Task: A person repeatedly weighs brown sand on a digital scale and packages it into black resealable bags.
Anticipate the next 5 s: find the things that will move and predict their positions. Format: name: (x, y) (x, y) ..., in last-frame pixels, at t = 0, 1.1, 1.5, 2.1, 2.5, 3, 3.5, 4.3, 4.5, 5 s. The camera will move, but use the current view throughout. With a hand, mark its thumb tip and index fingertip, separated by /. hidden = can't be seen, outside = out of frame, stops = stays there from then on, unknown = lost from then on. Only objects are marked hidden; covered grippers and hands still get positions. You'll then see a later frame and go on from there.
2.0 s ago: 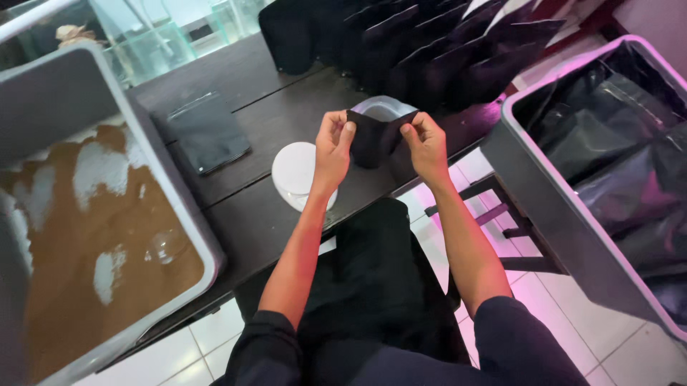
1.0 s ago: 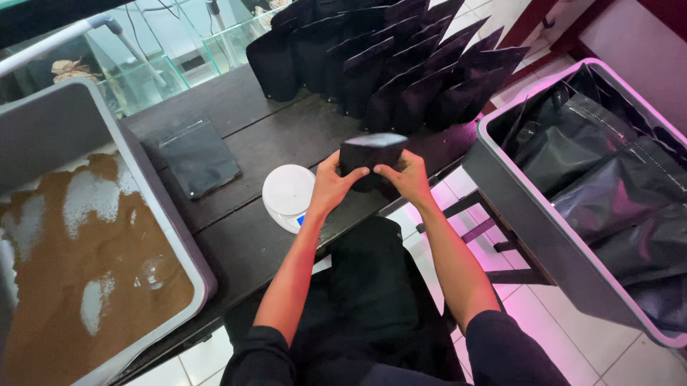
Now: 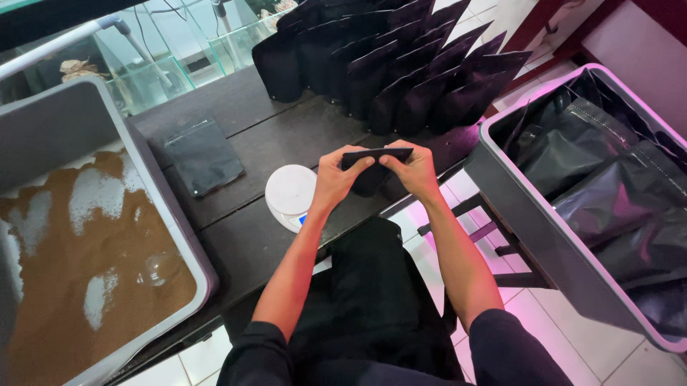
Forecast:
black resealable pouch: (375, 169) (373, 170) (373, 171) (364, 168) (334, 115) (303, 97) (302, 73) (307, 78) stops
left hand: (374, 160)/(371, 153) (361, 161)/(366, 152) (348, 157)/(356, 159) (366, 189)/(352, 182) (342, 140)/(328, 131) (309, 126)/(299, 119) (308, 101)/(295, 94) (306, 115)/(283, 93) (304, 130)/(286, 110) (250, 188)/(246, 178)
right hand: (377, 157)/(383, 154) (385, 157)/(386, 156) (394, 155)/(396, 161) (368, 193)/(371, 173) (340, 144)/(346, 115) (324, 131)/(330, 101) (324, 129)/(320, 114) (321, 133)/(317, 118) (316, 138)/(311, 119) (239, 172)/(218, 154)

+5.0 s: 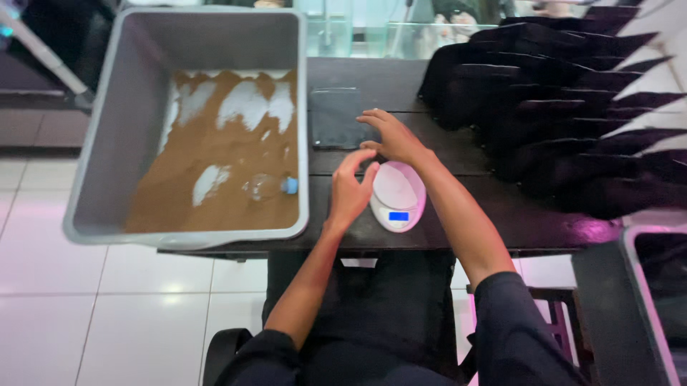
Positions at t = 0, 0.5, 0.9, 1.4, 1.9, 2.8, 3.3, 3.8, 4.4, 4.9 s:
black resealable pouch: (338, 118) (338, 116) (371, 131) (371, 158) (368, 145) (363, 141) (375, 145) (357, 140) (402, 139) (411, 148)
left hand: (376, 163)/(377, 152) (350, 199)/(352, 188) (347, 183)/(325, 167) (364, 167)/(362, 154) (374, 171)/(369, 152) (384, 167)/(375, 175) (378, 177)/(371, 184) (395, 162)/(382, 177) (373, 145)/(350, 120) (362, 130)/(355, 120)
right hand: (364, 144)/(358, 120) (338, 142)/(337, 138) (404, 124)/(401, 129) (379, 181)/(379, 157) (375, 190)/(376, 161) (388, 169)/(385, 166) (406, 172)/(401, 164) (401, 178)/(395, 169) (415, 181)/(412, 156) (430, 190)/(429, 161)

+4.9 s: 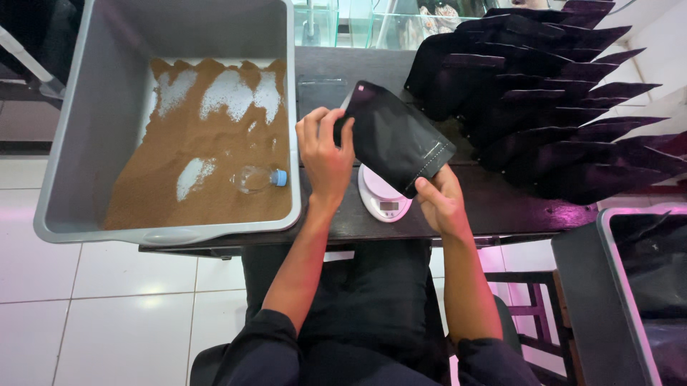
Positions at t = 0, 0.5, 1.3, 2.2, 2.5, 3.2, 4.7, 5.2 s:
black resealable pouch: (397, 137) (428, 141) (323, 127) (63, 139) (50, 151) (65, 136) (88, 132) (144, 139)
clear bottle scoop with blue cap: (260, 179) (260, 179) hidden (257, 183) (236, 156) (184, 160) (171, 176) (146, 74)
left hand: (349, 118)/(342, 108) (367, 140)/(364, 147) (339, 183)/(316, 86) (70, 134)/(5, 109) (62, 146)/outside (103, 146)/(15, 112) (118, 140)/(44, 111) (165, 156)/(122, 118)
right hand: (417, 177)/(416, 149) (474, 146)/(463, 140) (343, 157)/(367, 140) (283, 194)/(278, 175) (247, 159)/(232, 144) (207, 171)/(194, 156) (199, 189)/(189, 175) (199, 93)/(186, 54)

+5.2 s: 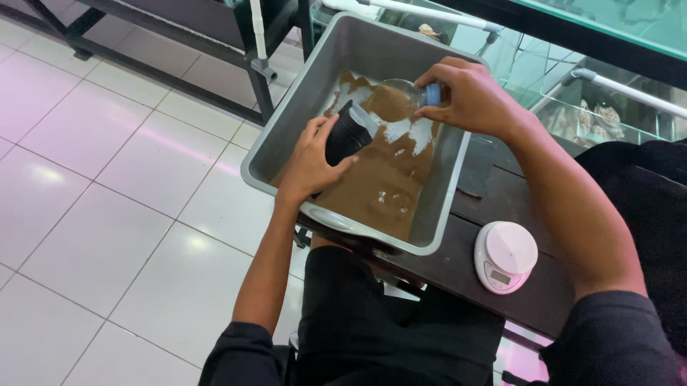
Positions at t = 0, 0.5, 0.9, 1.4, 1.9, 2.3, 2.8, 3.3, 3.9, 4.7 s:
black resealable pouch: (346, 137) (346, 132) (343, 132) (348, 137) (346, 138) (344, 138) (346, 138) (352, 152) (328, 128) (339, 135)
clear bottle scoop with blue cap: (404, 99) (396, 108) (363, 197) (414, 114) (387, 104) (402, 180) (409, 170) (388, 119) (383, 126) (405, 135)
left hand: (356, 157)/(337, 115) (356, 153)/(337, 110) (357, 154)/(334, 108) (358, 159)/(339, 116) (357, 153)/(339, 116) (358, 154)/(336, 116) (359, 156)/(335, 117) (366, 166)/(350, 126) (344, 138)/(314, 108) (355, 148)/(327, 114)
right hand: (415, 122)/(419, 88) (422, 111)/(407, 94) (368, 214)/(363, 195) (437, 132)/(434, 103) (410, 110)/(402, 90) (416, 185)/(415, 183) (418, 186)/(409, 165) (409, 128)/(403, 106) (400, 130)/(387, 123) (412, 144)/(410, 127)

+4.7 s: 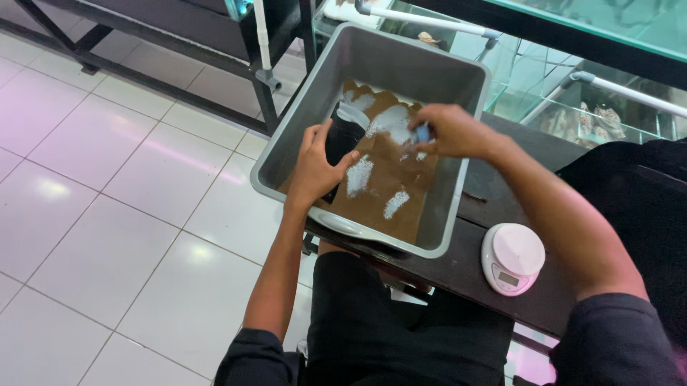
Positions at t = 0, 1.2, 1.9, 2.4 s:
black resealable pouch: (343, 142) (348, 144) (354, 151) (341, 142)
clear bottle scoop with blue cap: (408, 139) (375, 206) (406, 112) (388, 104)
left hand: (359, 154)/(331, 121) (361, 159)/(337, 125) (364, 169)/(345, 132) (353, 152)/(329, 121)
right hand: (415, 149)/(412, 132) (392, 217)/(387, 213) (425, 125)/(422, 97) (419, 104)/(413, 95)

